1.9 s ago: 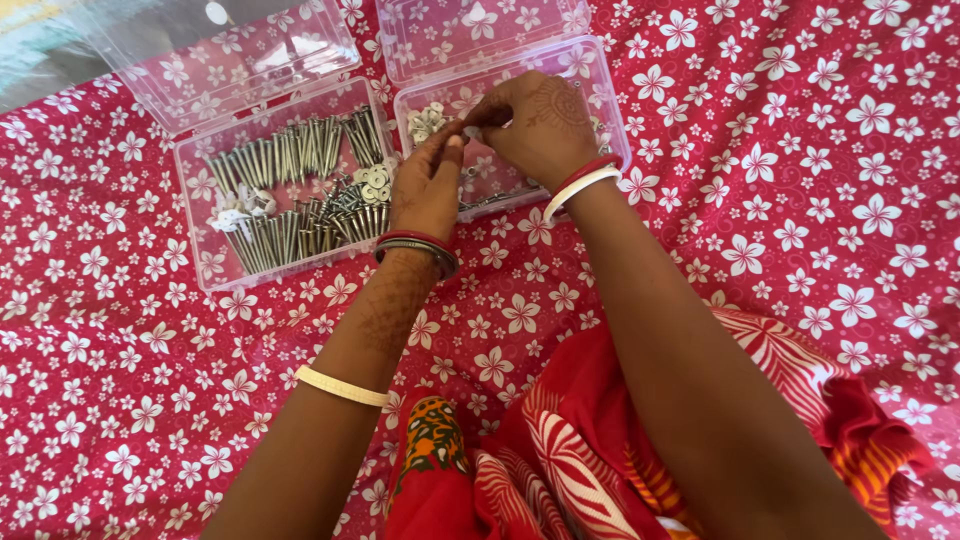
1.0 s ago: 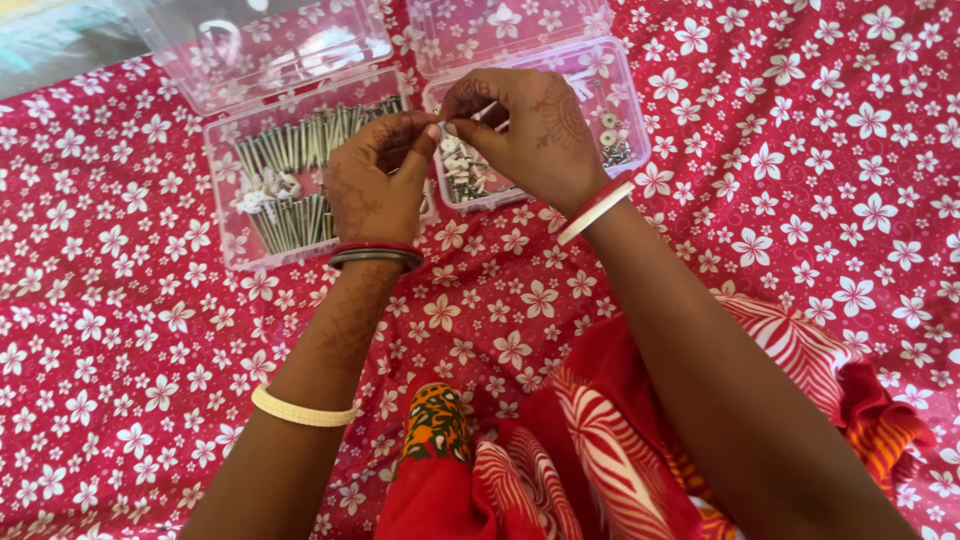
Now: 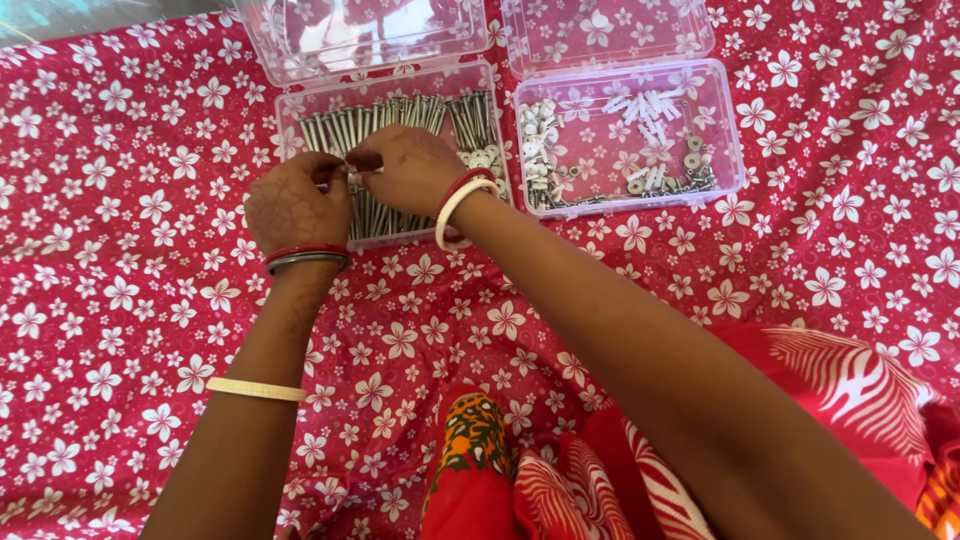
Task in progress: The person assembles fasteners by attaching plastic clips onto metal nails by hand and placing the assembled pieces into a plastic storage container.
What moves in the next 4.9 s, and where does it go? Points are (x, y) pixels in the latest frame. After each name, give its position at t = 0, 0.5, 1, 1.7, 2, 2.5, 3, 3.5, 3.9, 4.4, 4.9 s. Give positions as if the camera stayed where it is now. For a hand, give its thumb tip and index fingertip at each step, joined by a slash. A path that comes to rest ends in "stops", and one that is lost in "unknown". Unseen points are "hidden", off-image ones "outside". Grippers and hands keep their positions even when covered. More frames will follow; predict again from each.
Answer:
white cable clip with nail: hidden hidden hidden hidden hidden hidden hidden (590, 103) (581, 80) (581, 84) (535, 131)
left hand: (338, 168)/(330, 167) (275, 127)/(308, 135) (303, 88)/(374, 74) (514, 94)/(555, 93) (493, 107)/(532, 112) (509, 111)/(539, 97) (525, 107)/(557, 103) (556, 117)/(558, 111) (565, 86)/(564, 76) (565, 99)/(561, 83) (529, 135)/(520, 126)
right hand: (363, 175)/(352, 159) (362, 128)/(372, 166) (507, 50)/(459, 56) (615, 90)/(602, 93) (594, 130)/(574, 120) (586, 138)/(583, 127) (602, 137)/(586, 126) (590, 108)/(597, 91) (589, 84)/(604, 68) (600, 94)/(600, 75) (541, 136)/(542, 122)

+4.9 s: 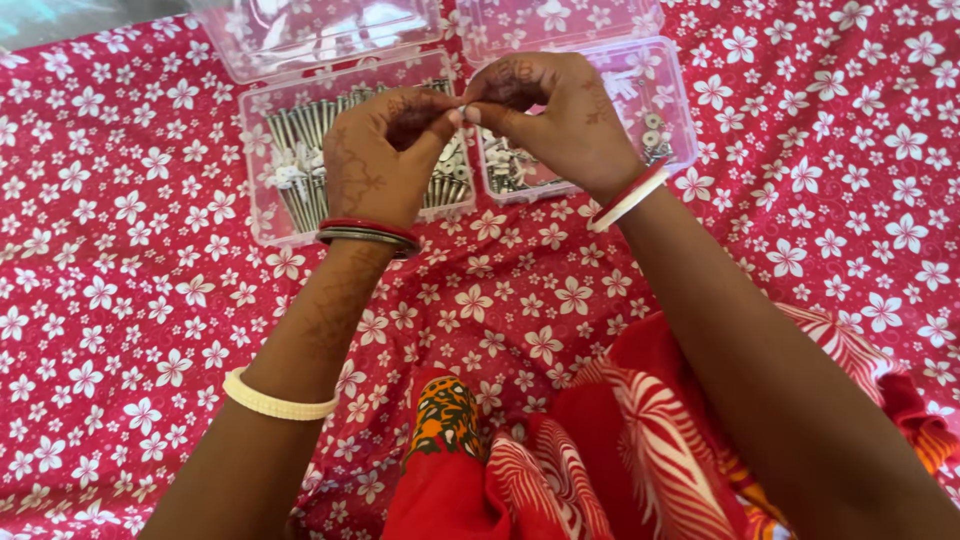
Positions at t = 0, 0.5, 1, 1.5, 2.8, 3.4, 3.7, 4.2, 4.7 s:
white cable clip with nail: (463, 111) (311, 132) (295, 159) hidden hidden hidden hidden hidden hidden
white cable clip with nail: hidden hidden hidden hidden hidden (547, 132) (536, 110) (504, 103) (420, 109)
left hand: (455, 115)/(448, 106) (303, 135)/(298, 132) (283, 158)/(275, 153) (192, 105)/(260, 102) (479, 94)/(531, 114) (526, 133)/(537, 125) (522, 121)/(521, 107) (491, 109)/(489, 98) (404, 111)/(406, 105)
right hand: (471, 116)/(472, 100) (331, 126)/(310, 116) (309, 155)/(287, 134) (323, 69)/(325, 75) (568, 147)/(569, 135) (559, 117)/(560, 112) (550, 105)/(554, 89) (520, 106)/(521, 92) (433, 111)/(438, 95)

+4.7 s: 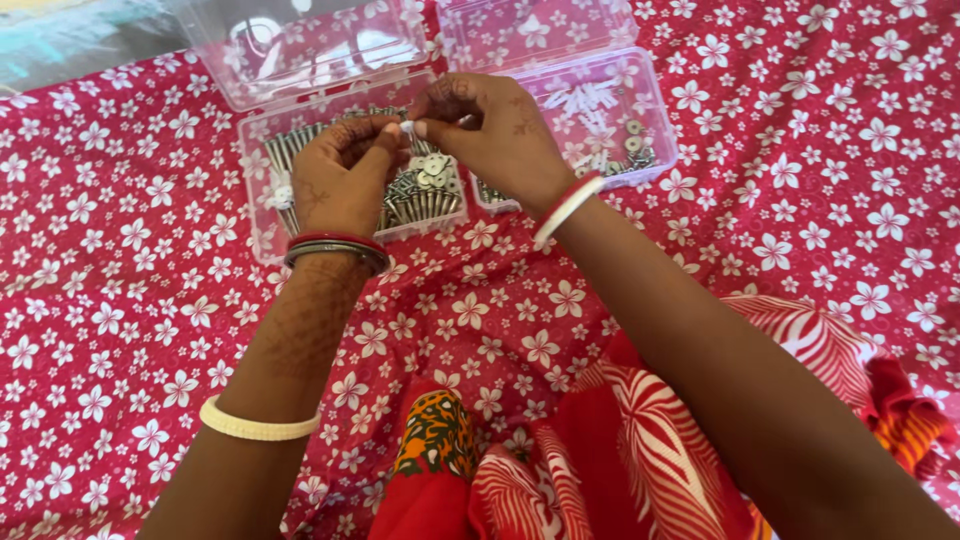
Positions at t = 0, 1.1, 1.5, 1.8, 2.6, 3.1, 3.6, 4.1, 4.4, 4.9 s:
white cable clip with nail: (408, 127) (253, 176) hidden hidden hidden hidden hidden hidden hidden hidden
white cable clip with nail: hidden hidden hidden hidden hidden hidden hidden (514, 110) (486, 125) (331, 130)
left hand: (392, 129)/(394, 124) (230, 175)/(234, 172) (74, 148)/(165, 118) (155, 107)/(239, 75) (423, 89)/(486, 88) (456, 109)/(496, 118) (479, 114)/(500, 118) (508, 124)/(503, 111) (481, 126)/(468, 116) (322, 130)/(322, 118)
right hand: (421, 129)/(425, 113) (285, 168)/(263, 149) (266, 80)/(269, 96) (351, 52)/(320, 73) (550, 69)/(536, 88) (526, 157)/(511, 138) (530, 145)/(528, 135) (521, 111)/(528, 95) (493, 128)/(505, 117) (344, 126)/(344, 109)

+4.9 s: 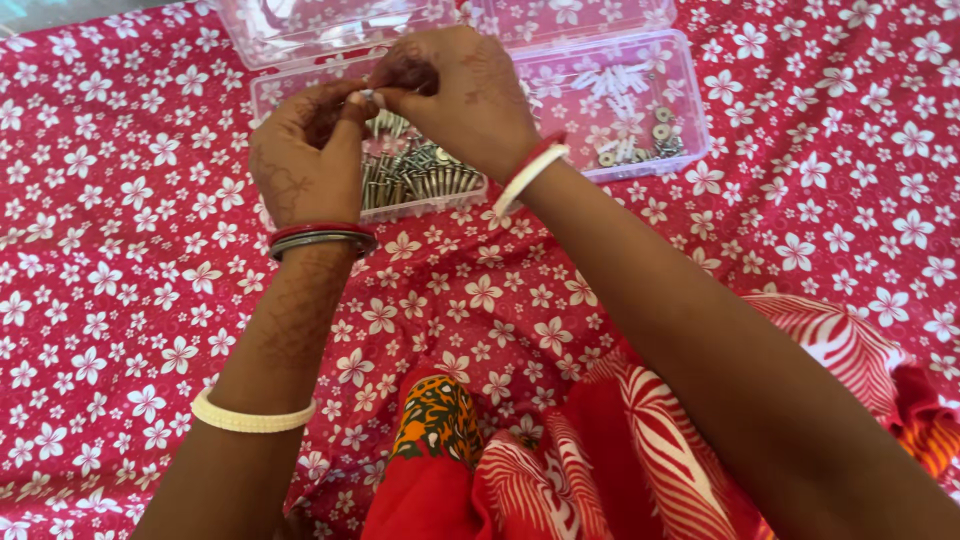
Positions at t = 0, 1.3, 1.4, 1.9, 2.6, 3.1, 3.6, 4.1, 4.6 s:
white cable clip with nail: hidden hidden hidden hidden hidden hidden (537, 76) (528, 69) (518, 87)
left hand: (359, 95)/(359, 82) (180, 104)/(238, 69) (215, 89)/(277, 55) (403, 74)/(460, 52) (472, 97)/(503, 107) (481, 103)/(509, 109) (510, 74)/(523, 83) (523, 82)/(515, 63) (503, 93)/(502, 80)
right hand: (381, 92)/(381, 75) (361, 42)/(332, 67) (388, 33)/(353, 59) (628, 25)/(556, 43) (546, 126)/(526, 106) (548, 128)/(553, 130) (552, 74)/(554, 59) (538, 72)/(544, 41) (533, 91)/(531, 75)

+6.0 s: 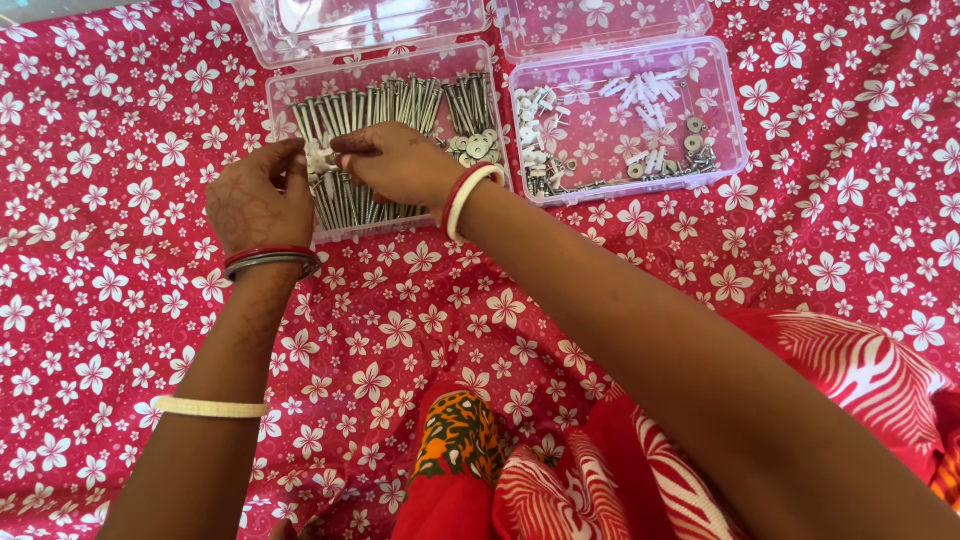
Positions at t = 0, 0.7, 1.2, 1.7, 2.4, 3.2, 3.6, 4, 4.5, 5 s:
white cable clip with nail: hidden hidden hidden hidden (570, 129) (550, 89) (425, 114) (335, 151) (320, 161) hidden
left hand: (300, 157)/(297, 145) (343, 74)/(407, 59) (498, 95)/(549, 101) (498, 113)/(507, 113) (560, 134)/(556, 123) (541, 89)/(532, 80) (412, 113)/(403, 103) (327, 155)/(317, 146) (305, 152)/(297, 148) (298, 86)/(375, 98)
right hand: (342, 166)/(329, 150) (574, 25)/(503, 42) (660, 60)/(606, 79) (573, 136)/(555, 124) (584, 140)/(583, 135) (566, 90)/(558, 80) (434, 112)/(425, 95) (355, 136)/(336, 137) (341, 166)/(326, 162) (458, 46)/(418, 87)

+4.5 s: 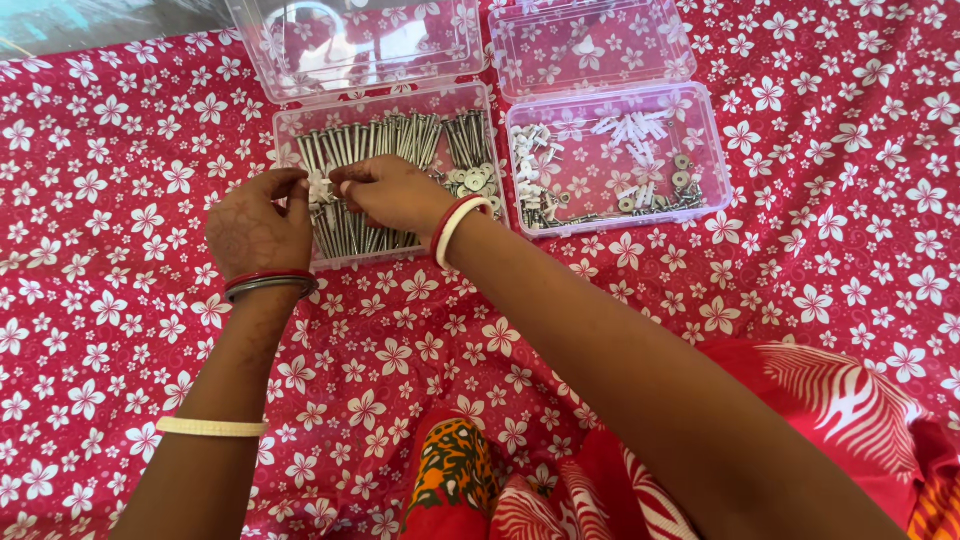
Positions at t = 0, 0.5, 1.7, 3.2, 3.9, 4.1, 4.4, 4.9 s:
white cable clip with nail: hidden hidden hidden (534, 125) (327, 187) (321, 190) (321, 196) hidden
left hand: (306, 180)/(298, 175) (302, 117)/(376, 128) (503, 139)/(537, 150) (523, 124)/(515, 116) (318, 184)/(312, 181) (312, 185)/(307, 179) (304, 186)/(303, 176) (233, 137)/(332, 120)
right hand: (341, 194)/(325, 189) (460, 86)/(418, 121) (604, 159)/(593, 154) (540, 120)/(545, 107) (343, 193)/(328, 175) (345, 204)/(325, 192) (353, 200)/(334, 170) (442, 89)/(413, 111)

